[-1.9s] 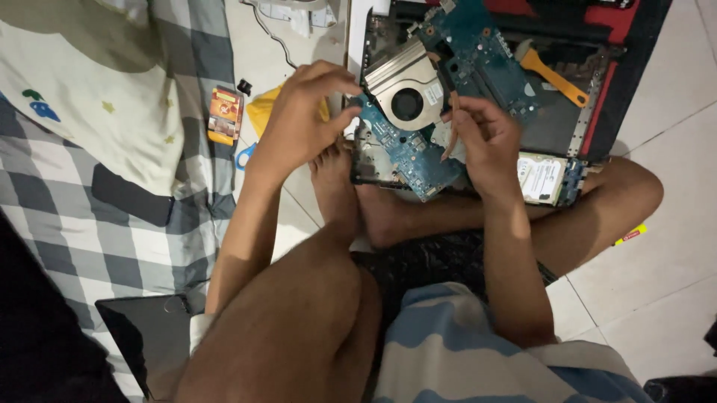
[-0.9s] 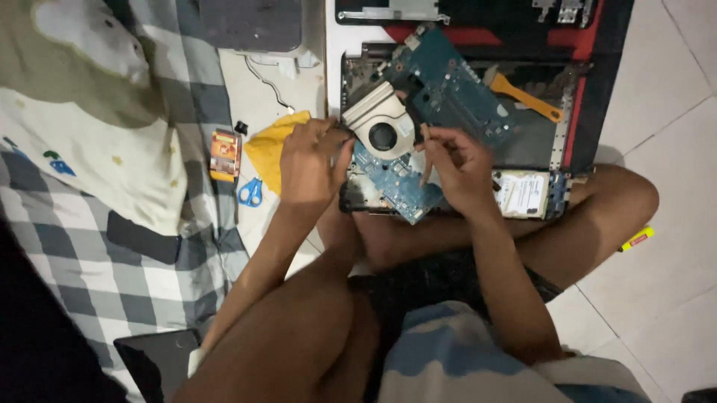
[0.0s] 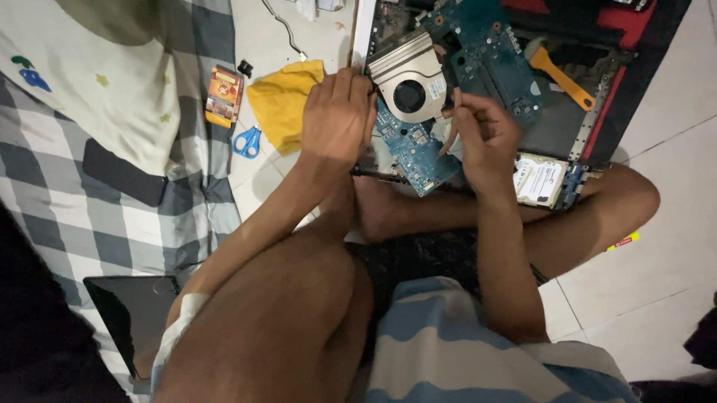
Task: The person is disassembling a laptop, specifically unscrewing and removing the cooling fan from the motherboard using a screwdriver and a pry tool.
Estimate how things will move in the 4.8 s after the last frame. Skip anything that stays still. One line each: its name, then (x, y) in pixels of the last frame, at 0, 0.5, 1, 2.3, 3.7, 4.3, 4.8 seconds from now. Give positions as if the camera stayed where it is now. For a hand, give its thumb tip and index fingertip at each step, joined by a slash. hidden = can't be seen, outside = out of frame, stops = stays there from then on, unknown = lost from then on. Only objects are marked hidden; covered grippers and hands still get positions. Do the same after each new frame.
left hand: (373, 97)/(364, 80) (373, 92)/(364, 77) (374, 96)/(372, 78) (371, 90)/(367, 90) (374, 100)/(364, 94) (367, 97)/(368, 89) (375, 101)/(367, 95)

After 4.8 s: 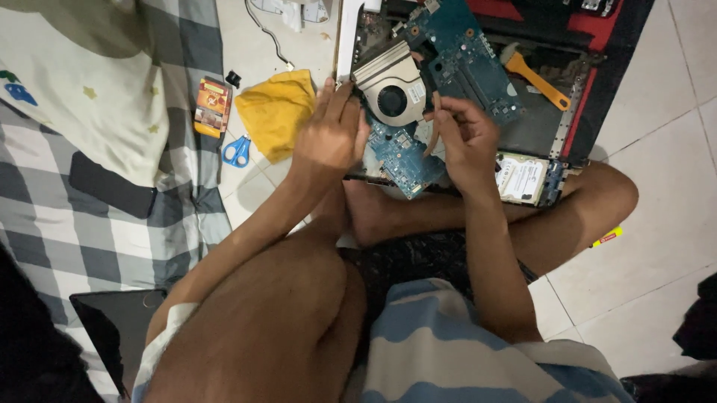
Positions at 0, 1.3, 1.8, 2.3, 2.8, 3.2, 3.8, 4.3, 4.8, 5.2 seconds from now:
silver laptop cooling fan with heat pipe: (390, 87) (409, 77) (398, 81) (386, 112) (374, 92) (370, 89) (385, 89) (399, 97) (407, 97) (407, 103)
small orange-handled brush: (537, 79) (537, 79) (537, 79) (537, 79) (535, 80) (520, 119) (485, 116) (475, 75) (417, 105) (433, 111)
left hand: (360, 106)/(353, 101) (354, 91)/(352, 61) (342, 57)/(419, 55) (339, 85)/(410, 71) (330, 82)/(398, 63) (328, 81)/(390, 52) (377, 101)/(388, 89) (394, 122)/(401, 102) (390, 128)/(401, 116) (392, 126)/(401, 85)
right hand: (441, 114)/(434, 101) (461, 116)/(457, 102) (387, 166)/(387, 139) (552, 102)/(569, 75) (549, 106)/(556, 104) (547, 125)/(556, 125) (519, 139)/(515, 126) (500, 98)/(495, 84) (448, 117)/(425, 111) (461, 125)/(451, 119)

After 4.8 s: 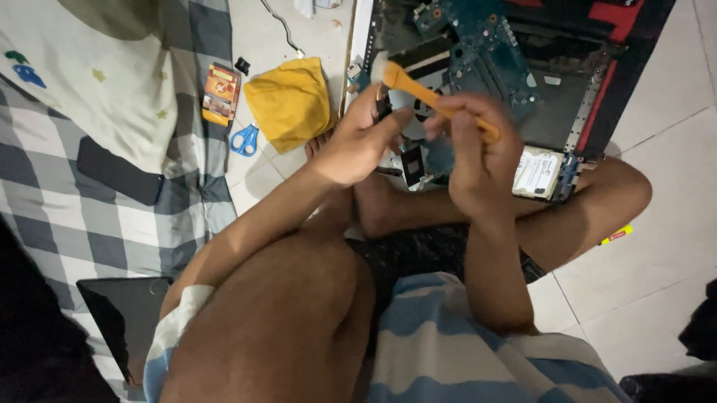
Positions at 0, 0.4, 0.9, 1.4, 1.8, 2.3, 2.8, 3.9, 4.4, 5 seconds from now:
silver laptop cooling fan with heat pipe: (419, 90) (418, 96) (413, 92) (410, 88) (413, 89) (408, 86) (407, 91) (403, 88) (401, 92) (404, 94)
small orange-handled brush: (432, 98) (448, 105) (482, 115) (448, 123) (496, 100) (474, 99) (488, 85) (423, 124) (455, 109) (443, 116)
left hand: (400, 121)/(411, 109) (402, 119)/(412, 76) (392, 119)/(395, 54) (396, 118)/(396, 54) (400, 115)/(399, 51) (393, 117)/(393, 55) (403, 116)/(403, 84) (402, 117)/(400, 84) (414, 121)/(409, 84) (409, 145)/(410, 94)
right hand: (462, 111)/(438, 105) (474, 120)/(464, 113) (516, 136)/(511, 128) (481, 172)/(473, 142) (528, 149)/(521, 131) (471, 134)/(486, 133) (491, 130)/(485, 113) (439, 136)/(425, 114) (471, 128)/(463, 98) (460, 136)/(453, 107)

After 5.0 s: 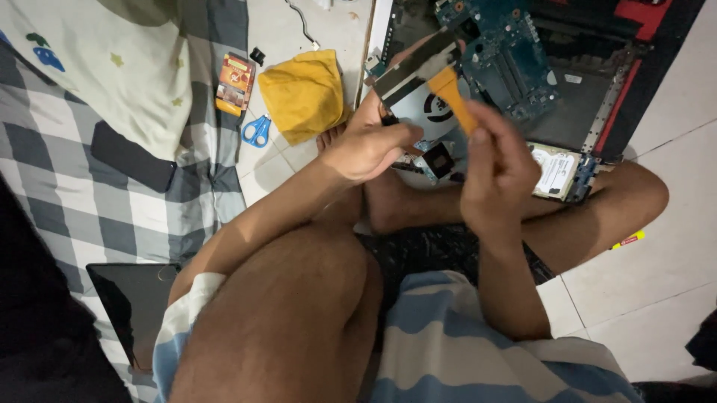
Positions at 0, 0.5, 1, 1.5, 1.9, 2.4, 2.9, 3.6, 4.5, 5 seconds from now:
silver laptop cooling fan with heat pipe: (421, 90) (414, 85) (416, 87) (416, 88) (425, 90) (422, 87) (448, 87) (390, 97) stops
small orange-handled brush: (464, 113) (440, 125) (476, 106) (469, 109) (555, 77) (477, 103) (520, 93) (479, 126) (483, 140) (486, 143)
left hand: (424, 142)/(428, 90) (417, 141)/(428, 76) (419, 141)/(437, 81) (411, 146)/(434, 84) (416, 137)/(423, 56) (418, 107)/(421, 68) (434, 123)/(438, 66) (400, 146)/(415, 120) (399, 139)/(403, 132) (400, 145)/(447, 51)
right hand: (477, 134)/(472, 104) (456, 139)/(444, 122) (493, 121)/(486, 98) (489, 123)/(478, 103) (569, 105)/(566, 76) (456, 140)/(452, 121) (470, 131)/(485, 120) (490, 141)/(490, 124) (497, 149)/(497, 136) (503, 151)/(503, 140)

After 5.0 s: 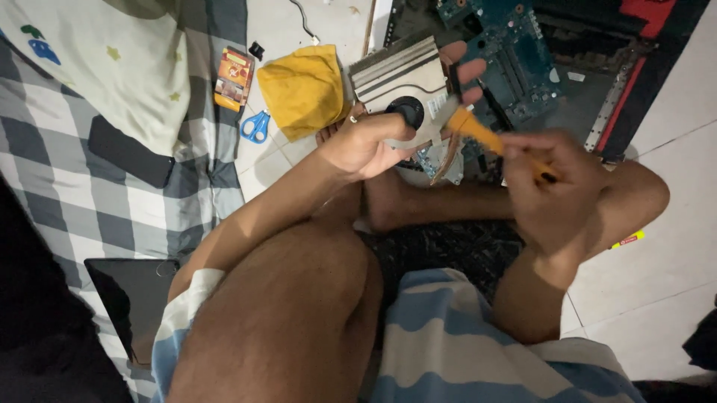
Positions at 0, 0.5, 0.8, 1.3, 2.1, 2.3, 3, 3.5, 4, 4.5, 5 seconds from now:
silver laptop cooling fan with heat pipe: (401, 93) (404, 92) (409, 97) (409, 99) (411, 100) (387, 83) (388, 82) (389, 85) (393, 90) (405, 101) (405, 102)
small orange-handled brush: (493, 141) (478, 149) (483, 145) (481, 146) (484, 143) (519, 126) (520, 136) (501, 132) (495, 137) (496, 140) (484, 150)
left hand: (407, 141)/(456, 48) (409, 134)/(411, 123) (411, 143)/(420, 126) (410, 139)/(412, 128) (408, 140)/(417, 124) (395, 132)/(439, 53) (398, 131)/(437, 50) (394, 129)/(426, 110) (397, 136)/(400, 132) (398, 155)/(402, 150) (396, 157)/(400, 148)
right hand: (511, 149)/(510, 138) (492, 157)/(491, 143) (501, 152)/(497, 139) (496, 155)/(496, 142) (492, 158)/(492, 142) (537, 149)/(537, 137) (529, 161)/(536, 156) (508, 157)/(513, 153) (500, 160)/(505, 159) (506, 166)/(514, 163) (504, 177)/(506, 164)

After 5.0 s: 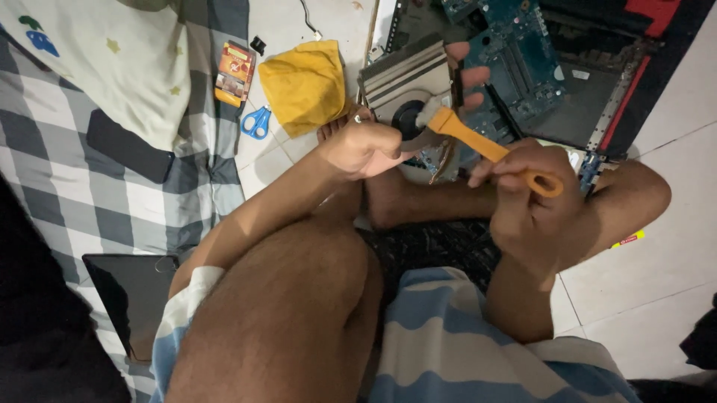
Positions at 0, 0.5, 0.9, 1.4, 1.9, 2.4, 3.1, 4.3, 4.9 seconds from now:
silver laptop cooling fan with heat pipe: (408, 97) (410, 100) (417, 106) stops
small orange-handled brush: (488, 148) (488, 147) (467, 158) (496, 145) (467, 160) (561, 119) (516, 137) (495, 147) (491, 151)
left hand: (398, 153)/(402, 145) (396, 151)/(379, 158) (401, 153)/(392, 160) (400, 155)/(421, 146) (394, 163)/(392, 156) (399, 152)/(416, 147) (400, 149)/(421, 139) (400, 146)/(397, 151) (401, 147)/(399, 147)
right hand: (508, 175)/(510, 163) (517, 168)/(505, 163) (500, 176)/(492, 170) (535, 155)/(513, 158) (495, 162)/(488, 171) (614, 153)/(602, 143) (547, 159)/(545, 154) (540, 246)/(519, 165) (551, 158)/(535, 167)

